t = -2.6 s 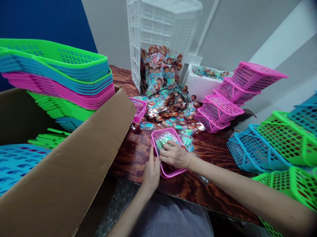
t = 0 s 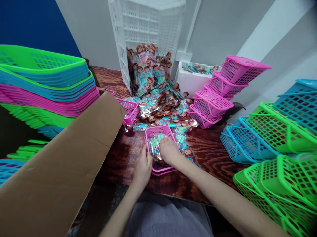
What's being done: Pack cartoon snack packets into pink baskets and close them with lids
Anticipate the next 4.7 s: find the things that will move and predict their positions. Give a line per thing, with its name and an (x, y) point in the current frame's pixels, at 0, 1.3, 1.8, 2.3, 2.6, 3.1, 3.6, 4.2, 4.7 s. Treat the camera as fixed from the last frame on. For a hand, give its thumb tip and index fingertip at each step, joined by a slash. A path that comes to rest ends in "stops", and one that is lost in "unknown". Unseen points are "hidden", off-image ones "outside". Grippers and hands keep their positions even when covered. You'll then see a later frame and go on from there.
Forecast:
pink basket filled with snack packets: (161, 149) hidden (129, 136) stops
teal cartoon snack packet: (169, 155) (169, 155) (169, 155) (171, 177) (169, 180) (169, 183) (164, 181) (163, 183) (169, 184)
teal cartoon snack packet: hidden hidden hidden (182, 167) (182, 167) (180, 168) (176, 166) (180, 169) (170, 173)
red-haired cartoon snack packet: hidden hidden (181, 125) (182, 143) (181, 153) stops
red-haired cartoon snack packet: hidden hidden (182, 118) (180, 153) stops
right hand: (162, 148)/(162, 145) (189, 133)/(182, 123) (179, 139)/(177, 130) (173, 145)/(172, 138) (176, 142)/(176, 140) (174, 159)/(175, 157) (181, 155)/(176, 154) (169, 183)/(163, 185) (174, 177)/(172, 175)

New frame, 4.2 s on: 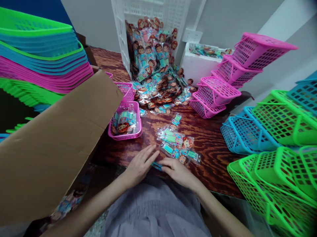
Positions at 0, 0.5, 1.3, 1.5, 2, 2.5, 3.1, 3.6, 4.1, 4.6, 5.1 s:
teal cartoon snack packet: (158, 166) (163, 167) (165, 173) (164, 173) (162, 170) (161, 169) hidden hidden hidden hidden hidden
teal cartoon snack packet: (174, 154) (165, 158) (166, 171) (165, 169) (161, 167) (161, 165) hidden hidden hidden hidden hidden
red-haired cartoon snack packet: (177, 140) (177, 140) (172, 141) (170, 143) (166, 161) (168, 159) hidden hidden hidden hidden hidden
red-haired cartoon snack packet: (173, 135) (173, 135) (173, 135) (173, 135) (173, 135) (173, 135) (171, 138) (167, 138) (161, 149) (163, 157) (164, 157)
left hand: (149, 162)/(158, 153) (154, 166)/(157, 167) (154, 166)/(158, 168) (153, 166)/(158, 166) (151, 166)/(156, 163) (151, 167)/(156, 149) (157, 166)/(162, 165) (157, 167)/(163, 164) (147, 166)/(156, 160) (144, 169)/(156, 162) (148, 171)/(160, 164)
right hand: (162, 166)/(157, 168) (169, 161)/(167, 159) (177, 147)/(174, 146) (174, 149)/(172, 149) (174, 169)/(166, 149) (172, 164)/(165, 162) (171, 142)/(170, 131) (170, 144)/(169, 137) (168, 154)/(164, 151) (173, 166)/(167, 160) (171, 165)/(166, 162)

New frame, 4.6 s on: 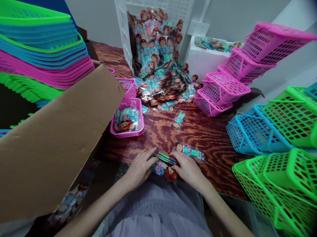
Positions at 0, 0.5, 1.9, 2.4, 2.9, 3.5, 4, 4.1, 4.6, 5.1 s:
cartoon boy snack packet: (190, 152) (190, 152) (198, 130) (186, 115) (180, 115) (168, 149) hidden hidden hidden hidden
cartoon boy snack packet: (178, 120) (178, 120) (178, 120) (177, 119) (177, 114) (164, 146) hidden hidden hidden hidden
teal cartoon snack packet: hidden hidden hidden hidden hidden hidden hidden hidden (166, 104) (170, 112)
left hand: (146, 167)/(158, 160) (150, 169)/(162, 163) (153, 168)/(164, 161) (152, 170)/(164, 159) (153, 169)/(165, 158) (157, 163)/(166, 156) (160, 164)/(167, 158) (158, 165)/(167, 158) (158, 159)/(162, 147) (151, 154)/(162, 148)
right hand: (176, 165)/(170, 159) (174, 164)/(169, 161) (196, 130)/(193, 130) (187, 116)/(183, 113) (176, 115)/(180, 114) (169, 148)/(165, 146) (173, 153)/(169, 155) (172, 154)/(167, 155) (166, 109)/(162, 111) (169, 112)/(167, 110)

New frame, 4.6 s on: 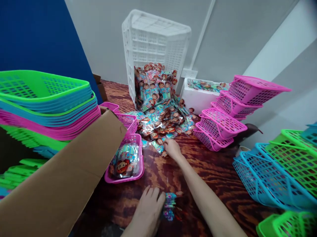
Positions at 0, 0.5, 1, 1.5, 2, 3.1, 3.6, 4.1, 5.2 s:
cartoon boy snack packet: (158, 147) (158, 147) (158, 147) (158, 147) (158, 147) (158, 147) (158, 147) (161, 158) (165, 186)
teal cartoon snack packet: (167, 141) (172, 148) (180, 166) (180, 166) (180, 166) (184, 162) (176, 151) (164, 156) (166, 183)
red-haired cartoon snack packet: hidden (170, 133) (170, 133) (173, 142) (182, 154) (188, 162) (177, 148) (165, 155) (166, 181)
left hand: (159, 215)/(164, 195) (151, 204)/(164, 195) (153, 219)/(165, 195) (156, 217)/(166, 195) (156, 218)/(167, 196) (156, 216)/(168, 196) (157, 218)/(168, 196) (157, 217)/(168, 198) (150, 210)/(164, 194)
right hand: (167, 145)/(163, 146) (170, 147)/(168, 143) (184, 146)/(181, 146) (170, 145)/(170, 141) (182, 155)/(179, 156) (184, 155)/(183, 157) (174, 143)/(175, 141) (163, 158)/(161, 153) (176, 189)/(167, 183)

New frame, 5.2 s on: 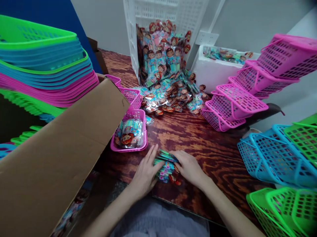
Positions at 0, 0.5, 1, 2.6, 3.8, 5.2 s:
teal cartoon snack packet: hidden hidden hidden hidden (185, 140) (172, 159)
left hand: (152, 174)/(165, 164) (151, 176)/(164, 165) (157, 167)/(170, 153) (163, 168)/(169, 158) (158, 180)/(168, 166) (158, 180)/(168, 167)
right hand: (177, 161)/(168, 155) (182, 170)/(173, 155) (182, 163)/(169, 159) (163, 124)/(157, 120) (184, 148)/(184, 142) (181, 162)/(177, 161)

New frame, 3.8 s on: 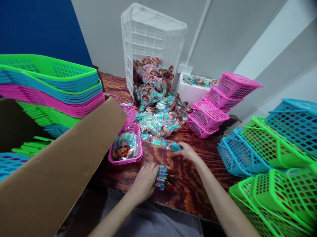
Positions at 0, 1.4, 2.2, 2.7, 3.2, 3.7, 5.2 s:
teal cartoon snack packet: (175, 147) (165, 163) (164, 171) hidden hidden hidden hidden
teal cartoon snack packet: hidden hidden hidden hidden (175, 127) (181, 120) (159, 161)
left hand: (153, 183)/(162, 169) (153, 183)/(162, 170) (152, 190)/(165, 177) (156, 188)/(169, 169) (160, 196)/(165, 173) (164, 197)/(166, 173) (158, 193)/(166, 172)
right hand: (174, 153)/(174, 149) (173, 166)/(169, 165) (173, 174)/(168, 174) (170, 177)/(168, 176) (172, 125)/(171, 128) (178, 125)/(179, 125) (163, 166)/(158, 161)

